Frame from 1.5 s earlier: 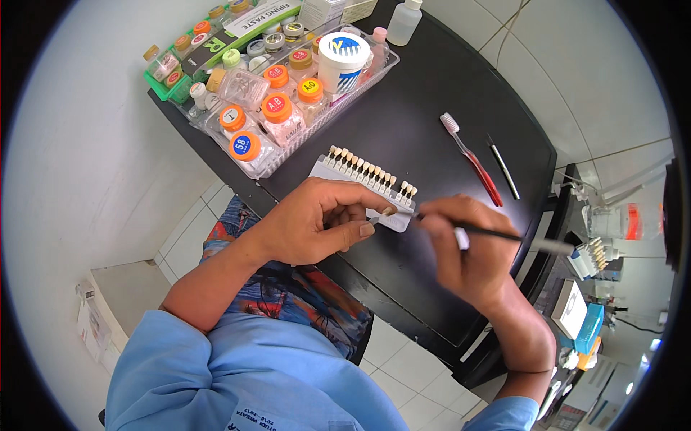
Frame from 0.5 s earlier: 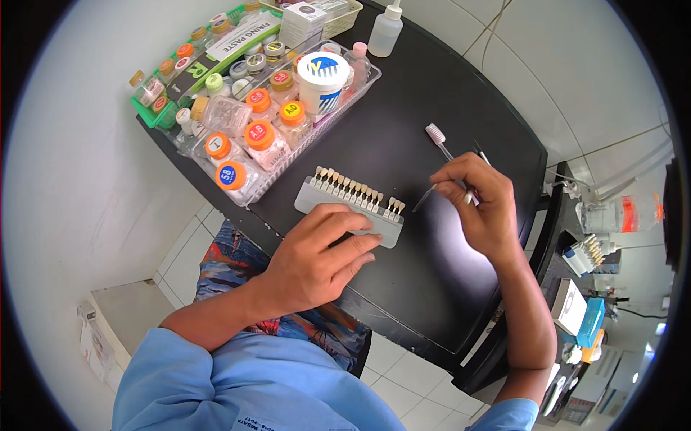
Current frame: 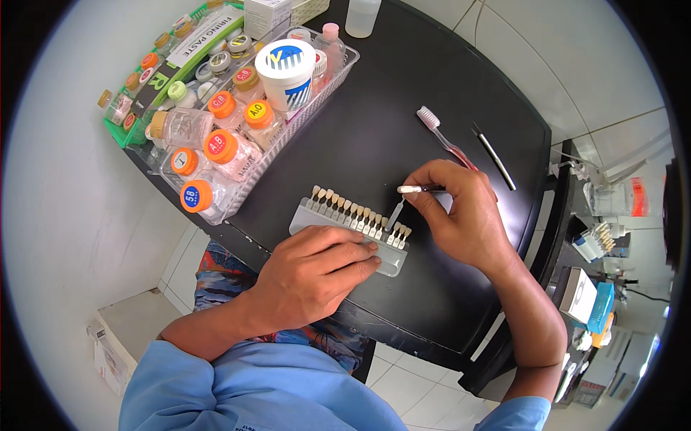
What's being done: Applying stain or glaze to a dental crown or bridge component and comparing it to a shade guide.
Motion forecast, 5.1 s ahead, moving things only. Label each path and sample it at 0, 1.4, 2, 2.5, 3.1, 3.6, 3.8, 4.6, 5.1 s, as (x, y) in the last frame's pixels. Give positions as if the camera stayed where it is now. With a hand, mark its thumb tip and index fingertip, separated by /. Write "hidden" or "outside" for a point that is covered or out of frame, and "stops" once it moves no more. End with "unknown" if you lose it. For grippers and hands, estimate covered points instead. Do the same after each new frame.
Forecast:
thin black brush with white end: (434, 189) (407, 208) (404, 214) (415, 204) (403, 219) (410, 209) (404, 211) (415, 187) (450, 153)
tooth shade tab: (395, 214) (390, 230) (387, 236) (387, 233) (386, 239) (384, 236) (384, 236) (384, 236) hidden
tooth shade tab: (393, 233) (393, 233) (393, 233) (393, 233) (393, 233) (393, 233) (388, 237) (391, 230) (421, 199)
right hand: (412, 193)/(413, 188) (408, 212)/(405, 206) (402, 222)/(400, 213) (404, 217)/(406, 208) (398, 228)/(399, 222) (404, 232)/(409, 219) (401, 234)/(406, 221) (409, 213)/(414, 210) (437, 181)/(435, 181)

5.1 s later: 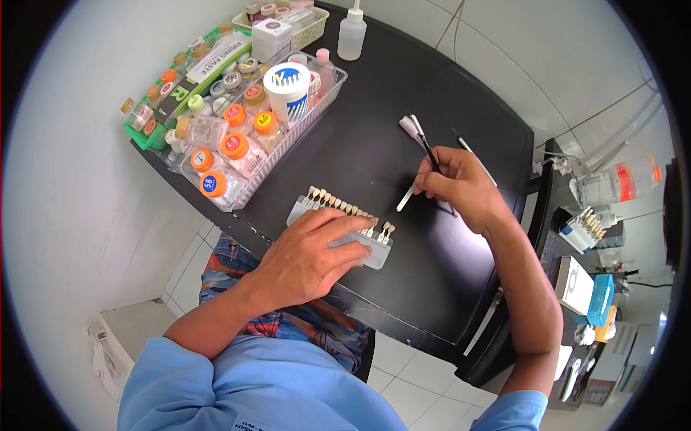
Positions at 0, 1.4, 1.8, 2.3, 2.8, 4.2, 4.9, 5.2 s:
thin black brush with white end: (431, 156) (429, 231) (450, 215) (436, 241) (443, 227) (438, 247) (439, 244) (431, 249)
tooth shade tab: (406, 197) (349, 209) (349, 211) (349, 212) (350, 215) (349, 220) (348, 226) (347, 227)
left hand: (355, 264)/(365, 252) (346, 237)/(351, 211) (346, 238)/(352, 212) (343, 234)/(349, 211) (346, 241)/(353, 209) (346, 245)/(355, 211) (338, 242)/(355, 217) (341, 242)/(356, 216)
right hand: (420, 182)/(419, 182) (383, 228)/(391, 217) (407, 203)/(409, 199) (394, 229)/(404, 218) (391, 224)/(405, 212) (389, 233)/(403, 222) (387, 234)/(398, 225) (383, 238)/(394, 230)

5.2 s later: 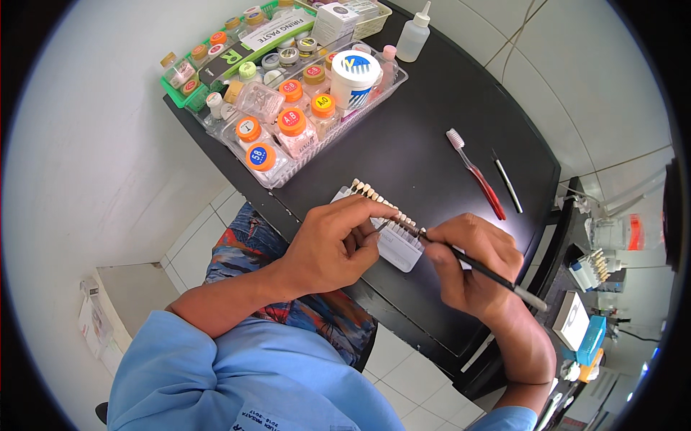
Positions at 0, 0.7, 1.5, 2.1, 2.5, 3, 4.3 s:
thin black brush with white end: (466, 260) (472, 256) (476, 259) (480, 249) (479, 249) (460, 214) (454, 201)
tooth shade tab: (383, 224) (386, 220) (389, 220) (389, 221) (389, 219) (392, 217) (416, 225)
left hand: (373, 238)/(393, 215) (372, 237)/(391, 211) (370, 237)/(392, 212) (371, 239)/(393, 215) (371, 238)/(391, 215) (382, 242)/(393, 206) (387, 267)/(391, 247)
right hand: (422, 242)/(435, 235) (427, 237)/(442, 231) (428, 241)/(440, 235) (432, 238)/(444, 231) (429, 236)/(443, 230) (432, 209)/(433, 203) (433, 215)/(433, 206)

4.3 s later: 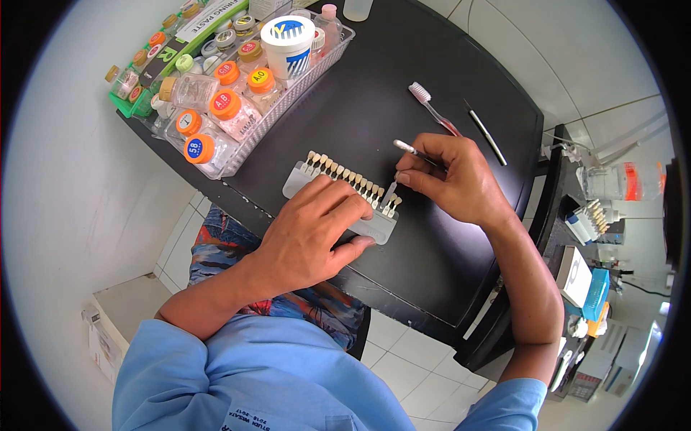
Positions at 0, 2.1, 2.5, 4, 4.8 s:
thin black brush with white end: (429, 161) (413, 166) (409, 171) (403, 166) (418, 169)
grey shade guide holder with tooth tabs: (341, 199) (342, 200) hidden (341, 199) (357, 207)
tooth shade tab: (390, 204) (390, 204) (390, 204) (389, 202) (374, 208)
right hand: (407, 179)/(406, 169) (406, 183)/(401, 172) (405, 188)/(404, 179) (402, 194)/(406, 192) (394, 197)/(406, 194)

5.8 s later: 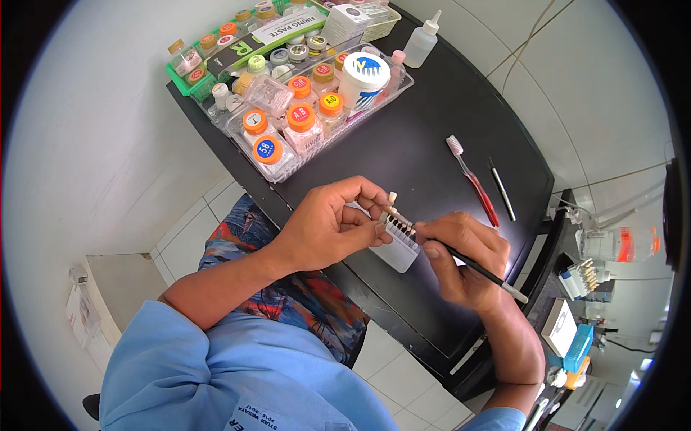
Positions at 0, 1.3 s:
thin black brush with white end: (459, 256) (475, 244)
right hand: (422, 240)/(423, 229) (442, 231)/(442, 226)

